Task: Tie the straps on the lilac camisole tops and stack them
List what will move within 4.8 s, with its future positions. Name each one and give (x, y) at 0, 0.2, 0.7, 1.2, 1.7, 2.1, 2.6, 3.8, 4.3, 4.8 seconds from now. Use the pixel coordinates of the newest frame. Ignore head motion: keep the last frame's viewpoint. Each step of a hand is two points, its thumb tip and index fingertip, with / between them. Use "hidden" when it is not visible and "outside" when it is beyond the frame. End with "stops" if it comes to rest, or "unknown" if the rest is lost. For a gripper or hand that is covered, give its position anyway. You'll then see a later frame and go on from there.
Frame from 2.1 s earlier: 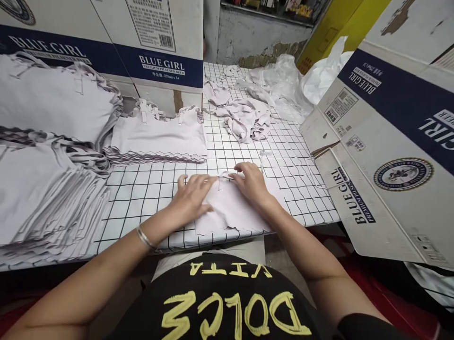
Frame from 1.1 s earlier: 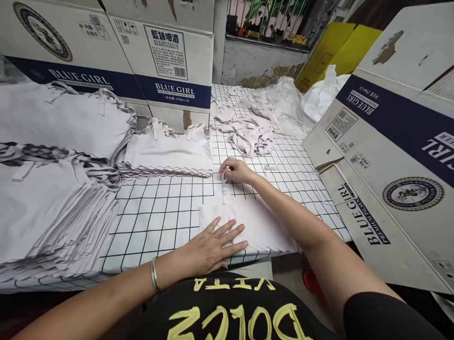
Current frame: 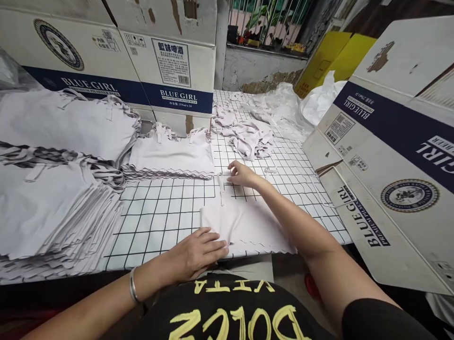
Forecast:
lilac camisole top: (247, 225) (245, 225) (248, 216) (250, 212) (261, 230) (256, 233) (262, 233) (254, 226) (254, 229) (262, 221)
left hand: (215, 260)/(229, 249) (209, 262)/(220, 247) (286, 266)/(295, 241) (298, 246)/(298, 223) (282, 193)/(288, 195) (277, 190)/(280, 192) (279, 201)/(282, 208) (267, 212)/(264, 215) (271, 211)/(263, 216) (262, 220)/(263, 207)
right hand: (230, 178)/(231, 171) (252, 225)/(248, 215) (268, 172)/(271, 173) (275, 182)/(273, 178) (293, 206)/(293, 211) (300, 247)/(291, 250) (307, 224)/(300, 221) (273, 209)/(271, 206) (269, 208)/(273, 206) (278, 193)/(282, 184)

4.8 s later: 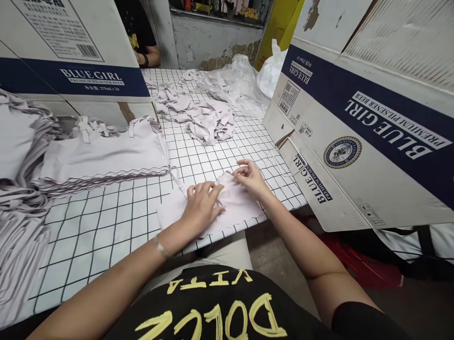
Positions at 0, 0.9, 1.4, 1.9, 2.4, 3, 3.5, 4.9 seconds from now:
lilac camisole top: (220, 206) (109, 131) (71, 139) (61, 145) (34, 161) stops
lilac camisole top: hidden hidden hidden (202, 122) (210, 165) (206, 195) (203, 191) (228, 175)
left hand: (221, 205)/(222, 191) (44, 117)/(38, 106) unknown
right hand: (234, 174)/(238, 164) (224, 112)/(229, 109) (151, 150)/(156, 148) (190, 133)/(197, 131) (215, 188)/(215, 188) (221, 185)/(221, 185) (214, 192)/(217, 199) (274, 153)/(264, 150)

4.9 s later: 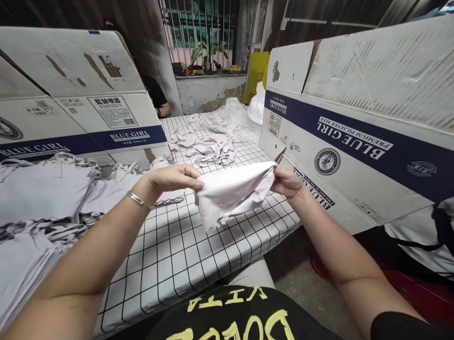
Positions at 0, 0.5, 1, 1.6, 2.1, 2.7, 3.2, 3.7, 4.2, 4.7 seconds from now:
lilac camisole top: (234, 192) (233, 197) (238, 217) (225, 208) (226, 167) (243, 125) (245, 139) (239, 139) (262, 111) (222, 195)
left hand: (204, 188)/(204, 194) (192, 200)/(184, 203) (207, 236)/(202, 244) (219, 183)/(212, 187) (211, 158)/(207, 155) (236, 165)/(238, 160) (204, 133)/(204, 139) (203, 123)/(203, 128) (261, 142)/(254, 150) (246, 257)/(252, 251)
right hand: (267, 170)/(260, 169) (275, 179)/(271, 181) (270, 204)/(269, 207) (218, 216)/(217, 197) (226, 118)/(218, 111) (247, 48)/(247, 40) (291, 102)/(302, 98) (273, 112)/(290, 113) (263, 70)/(267, 70) (228, 228)/(226, 226)

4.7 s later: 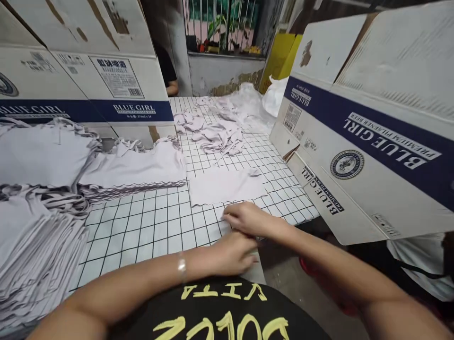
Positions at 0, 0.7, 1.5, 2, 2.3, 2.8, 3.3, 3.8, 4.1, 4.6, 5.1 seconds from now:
lilac camisole top: (226, 186) (226, 182) (242, 95) (233, 216) (232, 215) (229, 213) (222, 214) (236, 211) (238, 210) (226, 213) (224, 214)
left hand: (244, 252)/(251, 247) (194, 194)/(195, 195) (196, 101)/(195, 103) (198, 241)/(205, 238) (203, 217)/(205, 209) (200, 202)/(200, 200) (198, 181)/(197, 185) (206, 151)/(209, 150) (215, 140)/(214, 131) (216, 167)/(223, 149) (213, 209)/(209, 206)
right hand: (228, 220)/(227, 218) (260, 188)/(260, 191) (294, 115)/(300, 119) (270, 226)/(267, 214) (257, 208)/(253, 199) (245, 187)/(249, 186) (198, 190)/(202, 189) (203, 205)/(203, 202) (209, 194)/(207, 192) (218, 179)/(218, 181) (220, 185)/(223, 186)

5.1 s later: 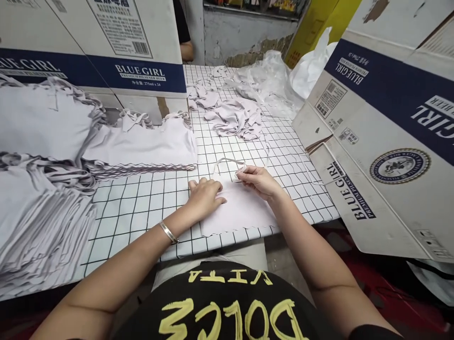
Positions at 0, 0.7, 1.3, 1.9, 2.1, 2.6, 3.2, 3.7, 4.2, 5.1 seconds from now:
lilac camisole top: (240, 208) (240, 208) (240, 208) (240, 209) (240, 209) (239, 206) (236, 209) (236, 213) (233, 208) (257, 211)
left hand: (225, 199)/(221, 194) (232, 194)/(226, 197) (231, 194)/(225, 198) (230, 194)/(225, 198) (229, 195)/(225, 199) (229, 227)/(233, 205) (259, 167)/(250, 172) (266, 168)/(263, 166) (272, 139)/(271, 134) (296, 158)/(308, 158)
right hand: (237, 175)/(239, 175) (226, 189)/(228, 189) (225, 189)/(229, 190) (228, 190)/(232, 192) (229, 192)/(234, 193) (213, 158)/(217, 151) (255, 209)/(253, 195) (256, 212)/(253, 198) (256, 210)/(252, 196) (303, 175)/(300, 176)

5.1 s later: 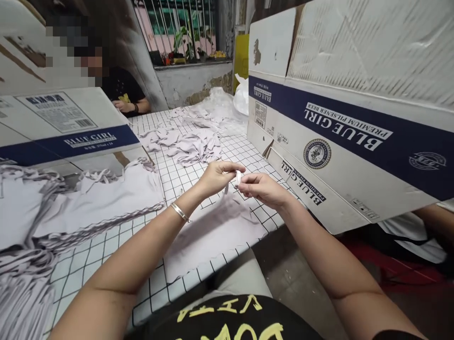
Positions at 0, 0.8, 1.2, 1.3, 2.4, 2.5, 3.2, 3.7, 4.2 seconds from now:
left hand: (235, 172)/(244, 169) (226, 216)/(226, 216) (228, 214)/(225, 218) (227, 213)/(225, 219) (224, 216)/(222, 221) (224, 216)/(222, 222) (225, 215)/(224, 221) (227, 217)/(224, 215) (248, 269)/(250, 235)
right hand: (239, 186)/(240, 187) (231, 181)/(235, 182) (222, 205)/(226, 203) (222, 209)/(226, 208) (220, 213)/(226, 211) (220, 213)/(226, 211) (230, 211)/(228, 212) (215, 193)/(223, 185) (206, 173)/(210, 168)

